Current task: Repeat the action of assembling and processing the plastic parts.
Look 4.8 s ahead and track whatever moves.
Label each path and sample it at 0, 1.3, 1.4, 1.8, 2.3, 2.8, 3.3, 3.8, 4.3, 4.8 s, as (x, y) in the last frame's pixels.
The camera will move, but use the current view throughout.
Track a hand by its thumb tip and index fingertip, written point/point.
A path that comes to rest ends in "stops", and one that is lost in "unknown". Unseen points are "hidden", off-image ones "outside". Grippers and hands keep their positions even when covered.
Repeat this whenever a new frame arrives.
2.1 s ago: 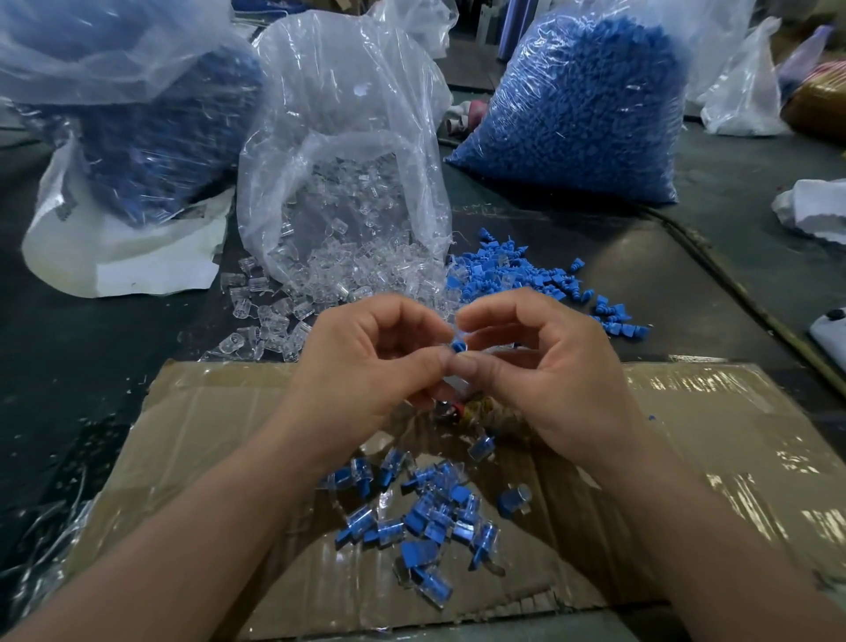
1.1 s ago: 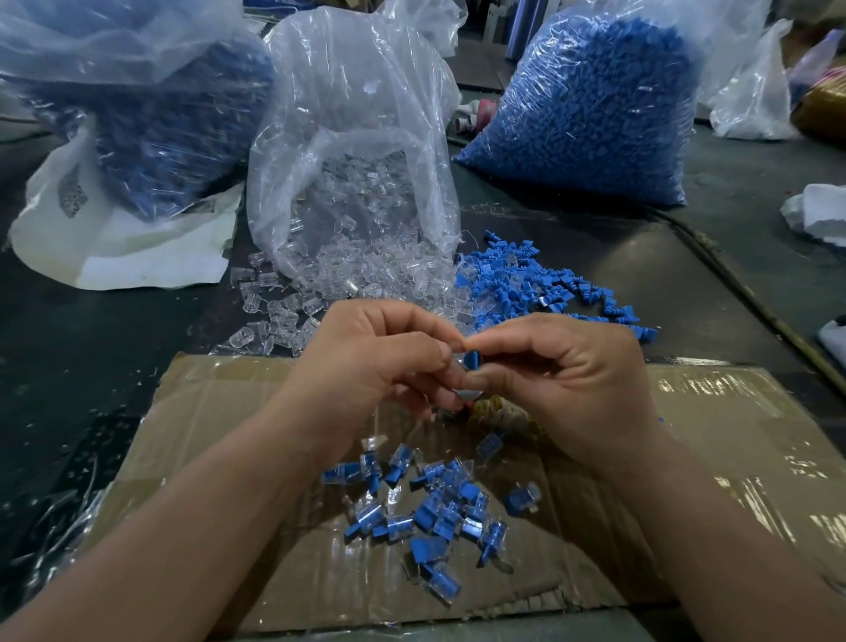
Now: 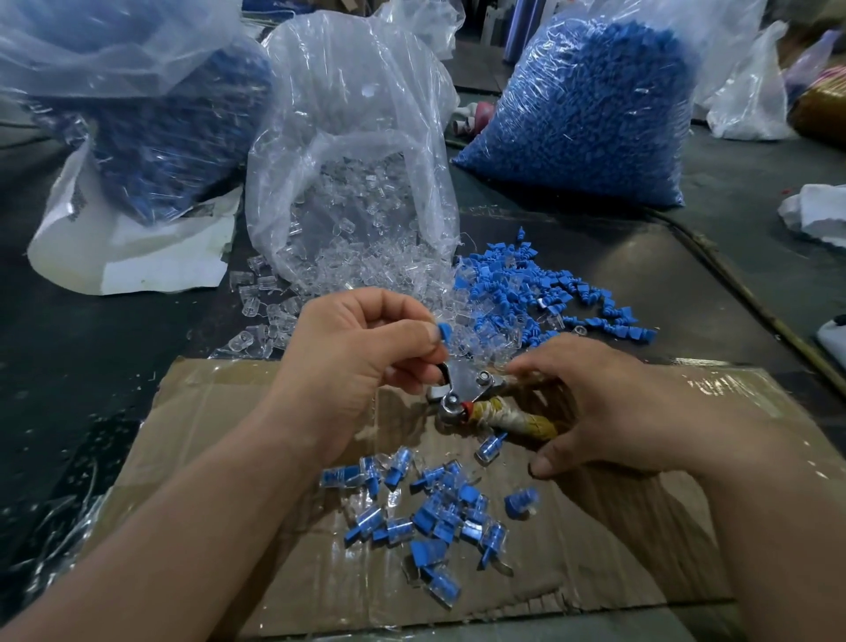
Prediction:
pliers with taped yellow handle: (500, 409) (499, 342) (498, 343) (499, 347) (496, 347) (505, 351) (509, 398) (491, 402) (513, 414) (513, 414)
blue and clear plastic connector: (443, 334) (429, 312) (428, 312) (428, 314) (425, 310) (452, 328) hidden hidden hidden hidden
left hand: (441, 347)/(448, 339) (421, 325)/(423, 317) (423, 323)/(426, 318) (424, 323)/(430, 319) (421, 321)/(423, 317) (448, 339)/(449, 331) (539, 465)/(513, 461) (378, 345)/(394, 310) (392, 343)/(403, 325) (413, 334)/(415, 340)
right hand: (515, 470)/(487, 364) (490, 372)/(489, 345) (488, 374)/(487, 346) (489, 371)/(511, 372) (472, 372)/(495, 368) (501, 381)/(491, 345) (480, 439)/(481, 371) (497, 404)/(483, 347) (586, 291)/(591, 306) (556, 313)/(548, 315)

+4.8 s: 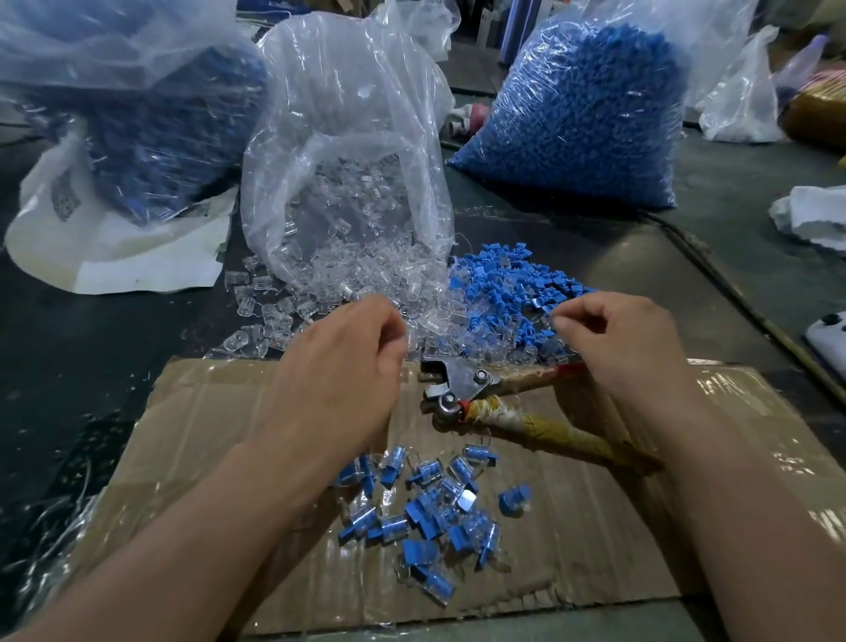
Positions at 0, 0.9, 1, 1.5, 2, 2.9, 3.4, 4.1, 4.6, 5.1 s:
pliers with taped yellow handle: (509, 413) (509, 413) (509, 413) (509, 413) (509, 413) (509, 413) (509, 413) (495, 395) (535, 322) (507, 340)
small blue plastic insert: hidden (549, 308) (533, 304) (452, 347) (456, 350) (461, 358) (448, 339) (432, 319) (425, 310) (434, 313)
small clear plastic housing: hidden (422, 340) (425, 340) (444, 349) (448, 351) (453, 358) (443, 343) (426, 324) (420, 316) (428, 317)
left hand: (409, 334)/(411, 340) (428, 338)/(429, 333) (430, 340)/(430, 331) (451, 353)/(452, 344) (460, 363)/(455, 350) (460, 374)/(458, 361) (445, 354)/(451, 347) (426, 340)/(428, 326) (420, 324)/(421, 314) (430, 324)/(433, 317)
right hand: (551, 313)/(542, 315) (535, 311)/(551, 306) (520, 312)/(534, 299) (445, 351)/(442, 342) (441, 371)/(440, 333) (444, 372)/(443, 330) (500, 385)/(495, 335) (501, 407)/(500, 386) (531, 337)/(536, 331) (494, 354)/(491, 299)

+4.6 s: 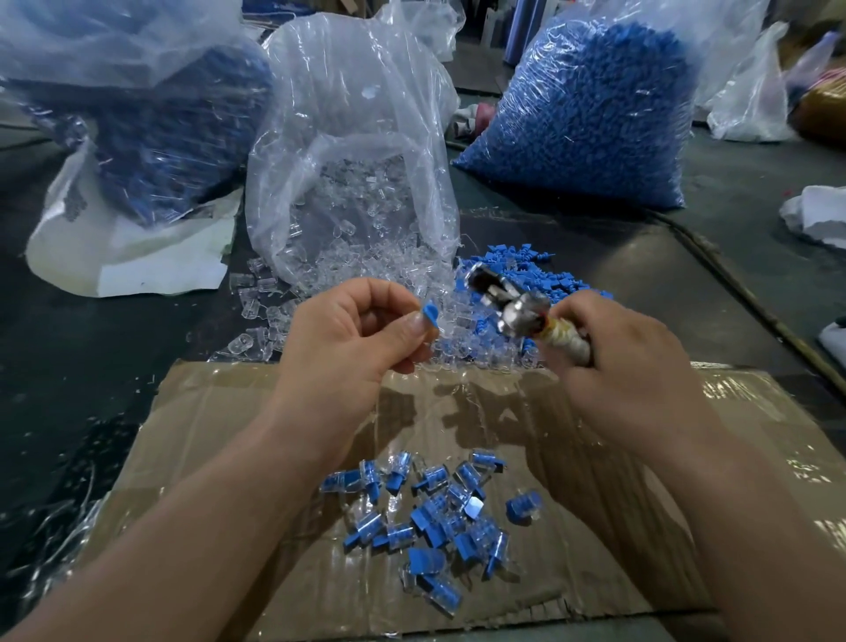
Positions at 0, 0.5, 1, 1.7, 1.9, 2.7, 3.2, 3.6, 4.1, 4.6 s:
pliers with taped yellow handle: (542, 326) (514, 343) (509, 349) (504, 356) (503, 356) (501, 355) (516, 404) (489, 409) (518, 426) (518, 426)
small blue plastic insert: (431, 314) (439, 316) (438, 320) (437, 322) (435, 323) (433, 319) (500, 441) hidden hidden hidden
left hand: (426, 327)/(427, 317) (436, 328)/(439, 321) (435, 332)/(441, 325) (434, 333)/(439, 325) (432, 331)/(438, 325) (423, 328)/(429, 323) (513, 433)/(524, 417) (475, 355)/(451, 370) (379, 333)/(377, 311) (447, 309)/(435, 306)
right hand: (538, 341)/(543, 334) (500, 357)/(497, 302) (494, 360)/(505, 356) (483, 368)/(515, 374) (480, 370)/(512, 375) (485, 368)/(507, 372) (472, 434)/(476, 382) (464, 445)/(462, 361) (512, 332)/(518, 333) (530, 313)/(528, 319)

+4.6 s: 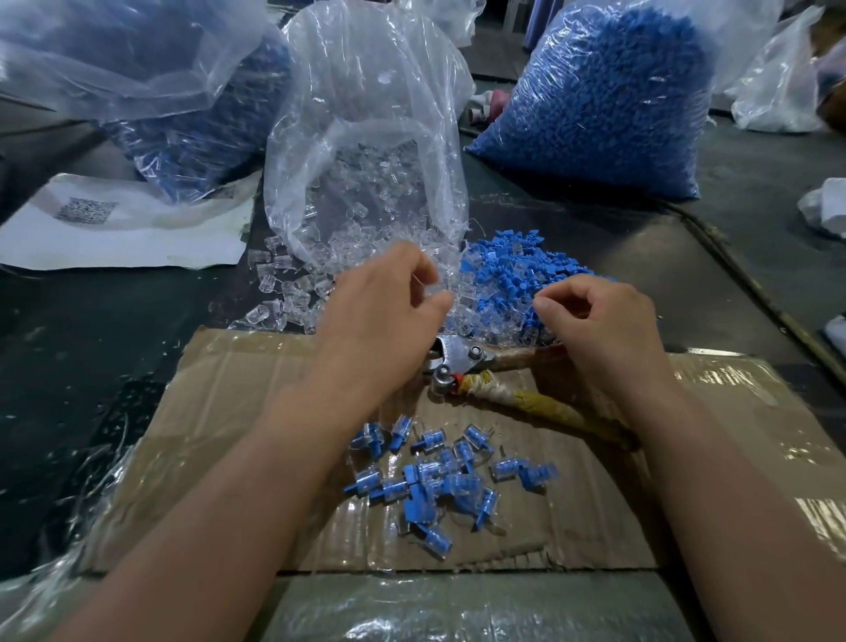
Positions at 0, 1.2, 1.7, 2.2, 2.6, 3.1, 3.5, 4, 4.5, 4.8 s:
small blue plastic insert: hidden hidden hidden (501, 305) (475, 314) (474, 319) (466, 324) (471, 330) (471, 337) (472, 337)
small clear plastic housing: hidden (442, 297) (448, 303) (466, 317) (462, 319) (466, 322) (458, 326) (461, 331) (463, 337) (464, 337)
left hand: (452, 286)/(439, 283) (436, 302)/(449, 280) (445, 313)/(451, 294) (463, 328)/(471, 308) (464, 326)/(473, 307) (465, 326)/(485, 308) (469, 342)/(466, 327) (473, 349)/(471, 335) (473, 354)/(472, 342) (469, 352)/(474, 344)
right hand: (532, 294)/(529, 300) (542, 326)/(522, 308) (540, 305)/(528, 293) (480, 319)/(489, 301) (464, 324)/(470, 305) (458, 323)/(473, 320) (456, 340)/(447, 302) (458, 343)/(458, 301) (459, 347)/(453, 314) (454, 353)/(449, 311)

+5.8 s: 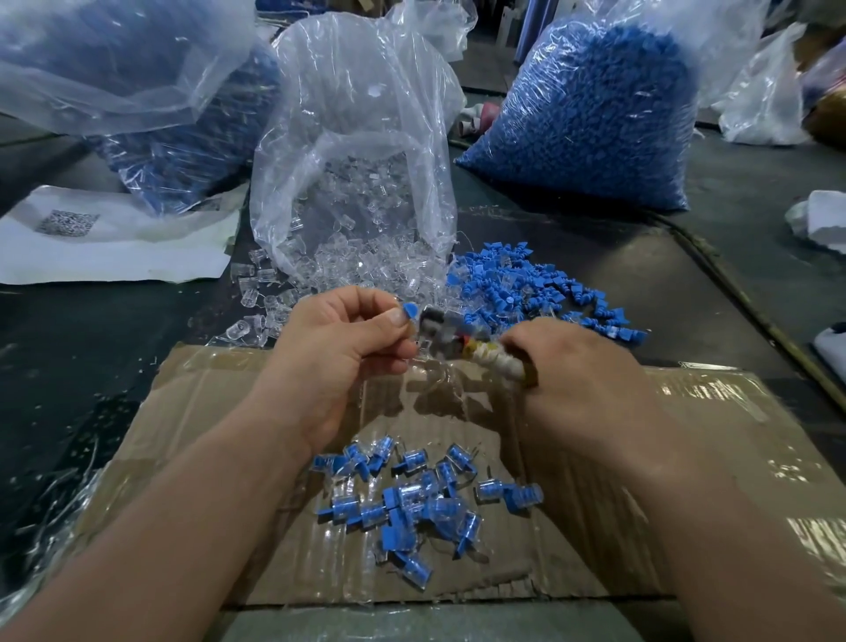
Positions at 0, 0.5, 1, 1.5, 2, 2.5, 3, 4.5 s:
pliers with taped yellow handle: (481, 349) (490, 325) (482, 335) (477, 337) (484, 375) (496, 386) (475, 395) (475, 395)
small blue plastic insert: (410, 310) (420, 304) (420, 303) (415, 300) (425, 311) (431, 373) (437, 440) (437, 440)
small clear plastic housing: (404, 315) (415, 310) (415, 308) (411, 307) (418, 312) (428, 377) (438, 447) (438, 447)
left hand: (407, 326)/(406, 316) (417, 317)/(419, 310) (415, 313)/(418, 308) (411, 313)/(416, 308) (420, 315)/(425, 312) (473, 397)/(471, 397) (383, 327)/(399, 270) (418, 326)/(423, 337)
right hand: (487, 364)/(490, 358) (487, 346)/(477, 313) (480, 354)/(492, 344) (463, 359)/(490, 364) (480, 389)/(488, 366) (477, 390)/(483, 354) (524, 319)/(534, 331) (533, 335)/(529, 334)

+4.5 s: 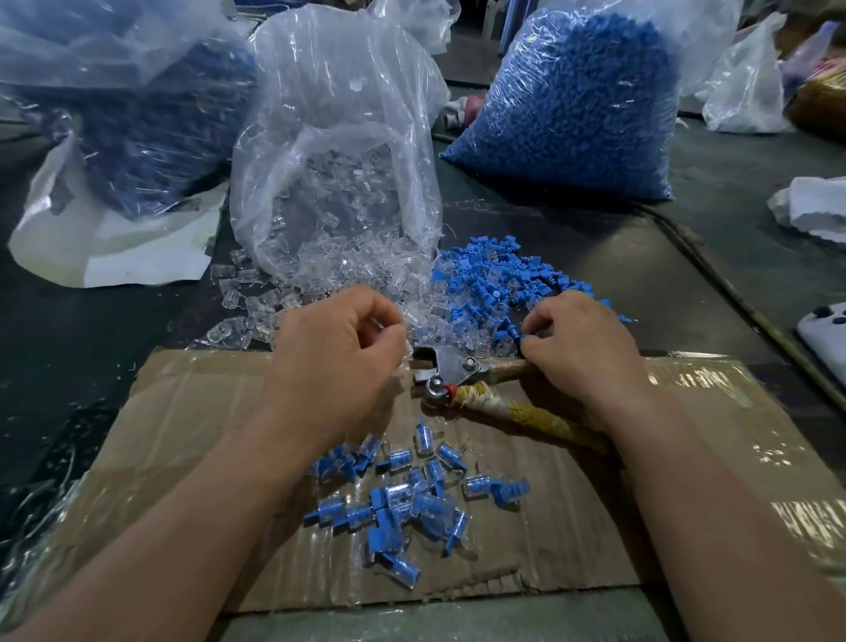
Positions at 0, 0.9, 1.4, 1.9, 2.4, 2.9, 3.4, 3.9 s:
small blue plastic insert: hidden (494, 304) (443, 327) (433, 325) (438, 335) (438, 331) (428, 343) (432, 345)
left hand: (403, 324)/(407, 335) (419, 334)/(427, 332) (440, 334)/(433, 317) (431, 344)/(429, 310) (444, 359)/(447, 327) (442, 356)/(439, 336) (427, 362)/(427, 345) (432, 364)/(433, 346)
right hand: (520, 329)/(517, 328) (492, 302)/(499, 295) (437, 326)/(443, 322) (433, 324)/(435, 316) (415, 352)/(427, 308) (424, 350)/(423, 320) (409, 354)/(414, 310) (425, 349)/(418, 321)

